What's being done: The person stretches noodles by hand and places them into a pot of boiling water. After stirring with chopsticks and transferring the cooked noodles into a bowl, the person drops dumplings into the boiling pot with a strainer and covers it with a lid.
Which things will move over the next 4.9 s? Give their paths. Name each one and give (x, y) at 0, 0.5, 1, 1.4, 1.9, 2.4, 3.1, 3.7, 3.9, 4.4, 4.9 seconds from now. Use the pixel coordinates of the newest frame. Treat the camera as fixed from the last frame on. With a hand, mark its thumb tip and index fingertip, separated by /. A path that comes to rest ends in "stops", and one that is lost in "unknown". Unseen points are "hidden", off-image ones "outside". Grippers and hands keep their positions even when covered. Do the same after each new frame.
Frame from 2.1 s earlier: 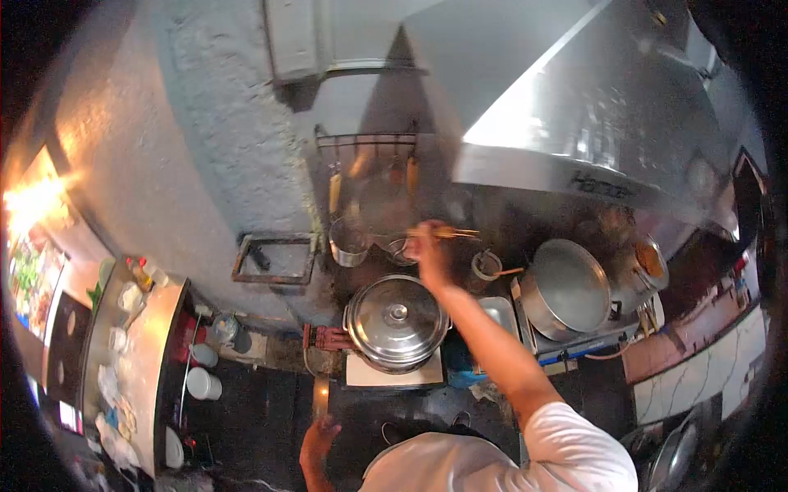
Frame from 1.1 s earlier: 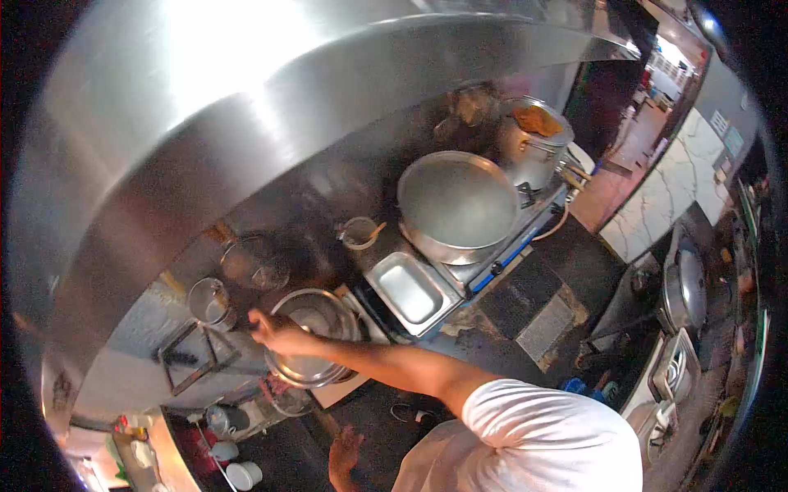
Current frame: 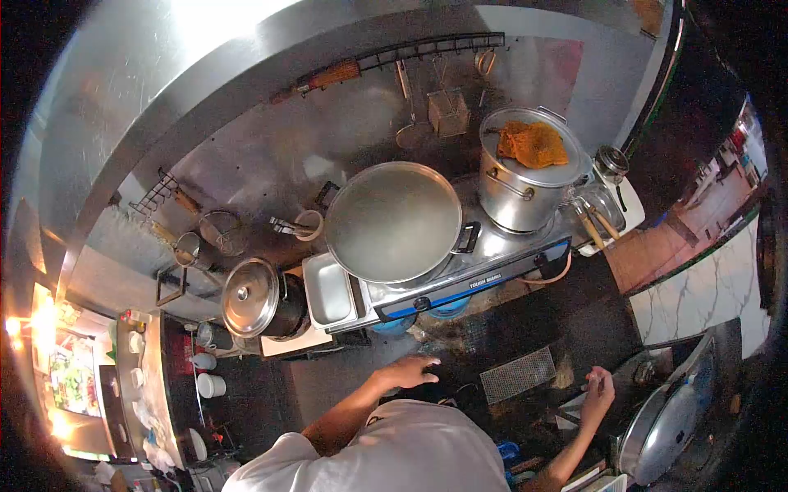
wire skimmer with wooden handle: (219, 230) (219, 230) (219, 230) (223, 239) (200, 242) (308, 260) (429, 212) (423, 232) (411, 244) (384, 250) (410, 217)
left hand: (436, 380)/(438, 361) (413, 358)/(416, 341) (222, 254)/(224, 247) (201, 213)/(199, 211) (186, 211)/(186, 208) (367, 289)/(383, 271) (329, 340)/(328, 311) (324, 346)/(323, 319) (324, 347)/(324, 320) (319, 350)/(318, 324) (320, 353)/(318, 328)
right hand: (595, 373)/(594, 370) (585, 365)/(584, 361) (543, 348)/(545, 343) (547, 359)/(550, 357) (504, 334)/(506, 325) (400, 303)/(394, 273) (463, 251)/(479, 257) (457, 261)/(470, 266) (442, 265)/(458, 281) (414, 255)/(419, 272) (437, 235)/(448, 245)

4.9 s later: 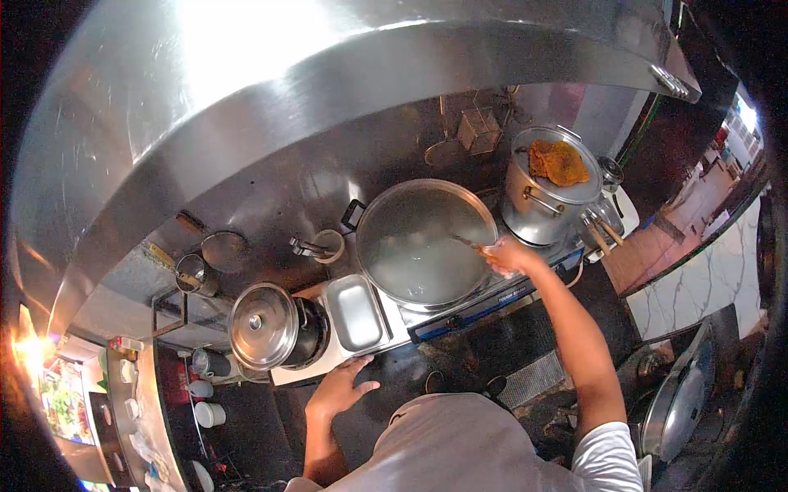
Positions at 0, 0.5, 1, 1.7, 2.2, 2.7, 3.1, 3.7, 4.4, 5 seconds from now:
wire skimmer with wooden handle: (443, 236) (468, 246) (432, 265) (436, 210) (471, 237) (436, 268) (413, 245) (468, 206) (465, 245) (500, 232)
left hand: (378, 386)/(369, 359) (380, 384)/(372, 357) (380, 383)/(371, 356) (380, 382)/(370, 357) (386, 381)/(377, 355) (385, 384)/(375, 357) (379, 387)/(369, 361) (390, 376)/(383, 350) (387, 378)/(380, 353) (416, 373)/(411, 347)
right hand: (482, 254)/(491, 263) (519, 260)/(531, 258) (473, 269)/(485, 280) (487, 228)/(484, 223) (517, 244)/(524, 243) (488, 268)/(504, 271) (471, 256)/(485, 257) (536, 233)/(543, 228) (518, 269)/(527, 267) (574, 278)/(574, 289)

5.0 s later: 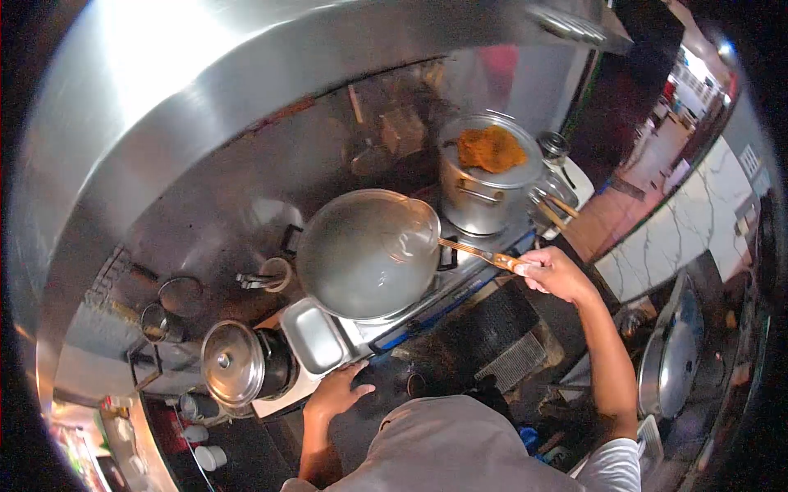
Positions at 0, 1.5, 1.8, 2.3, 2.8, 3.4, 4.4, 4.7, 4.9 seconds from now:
wire skimmer with wooden handle: (427, 236) (692, 255) (491, 250) (197, 317) (213, 328) hidden hidden (179, 297) (179, 297)
large steamer with domed lid and black handles: (671, 357) (671, 357) (671, 357) (671, 357) (671, 357) (671, 357) (669, 367) (650, 338) (624, 303)
left hand: (375, 389)/(366, 363) (604, 360)/(605, 331) (585, 378)/(616, 347) (171, 298)/(165, 288) (160, 304)/(156, 304) (232, 293)/(231, 282) (649, 331)/(650, 329) unknown
right hand: (517, 269)/(519, 279) (725, 303)/(724, 292) (638, 334)/(629, 283) (314, 340)/(317, 295) (488, 343)/(488, 328) (673, 380)/(681, 372) (684, 411)/(688, 407) unknown

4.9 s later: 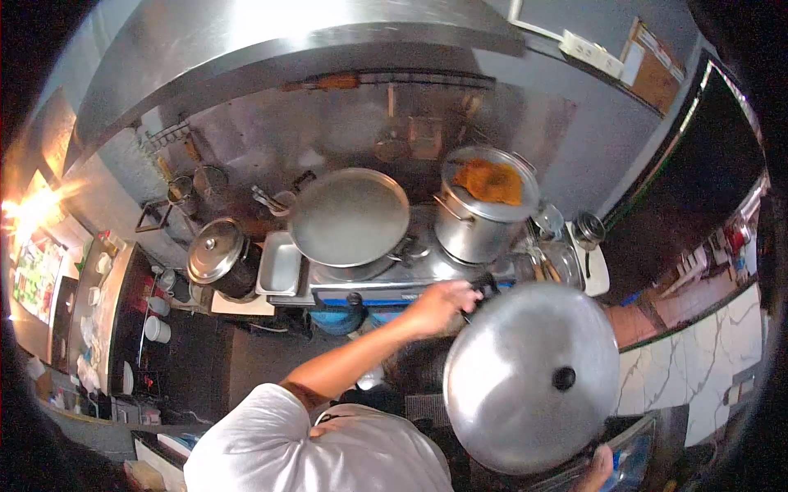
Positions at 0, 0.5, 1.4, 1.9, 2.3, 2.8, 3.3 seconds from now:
large steamer with domed lid and black handles: (533, 376) (332, 198) (343, 197) (335, 200) (335, 200) hidden hidden
left hand: (472, 295)/(471, 304) (262, 154)/(265, 165) (289, 169)/(291, 173) unknown
right hand: (601, 453)/(600, 447) (441, 238)/(443, 232) (425, 214)/(425, 213) unknown

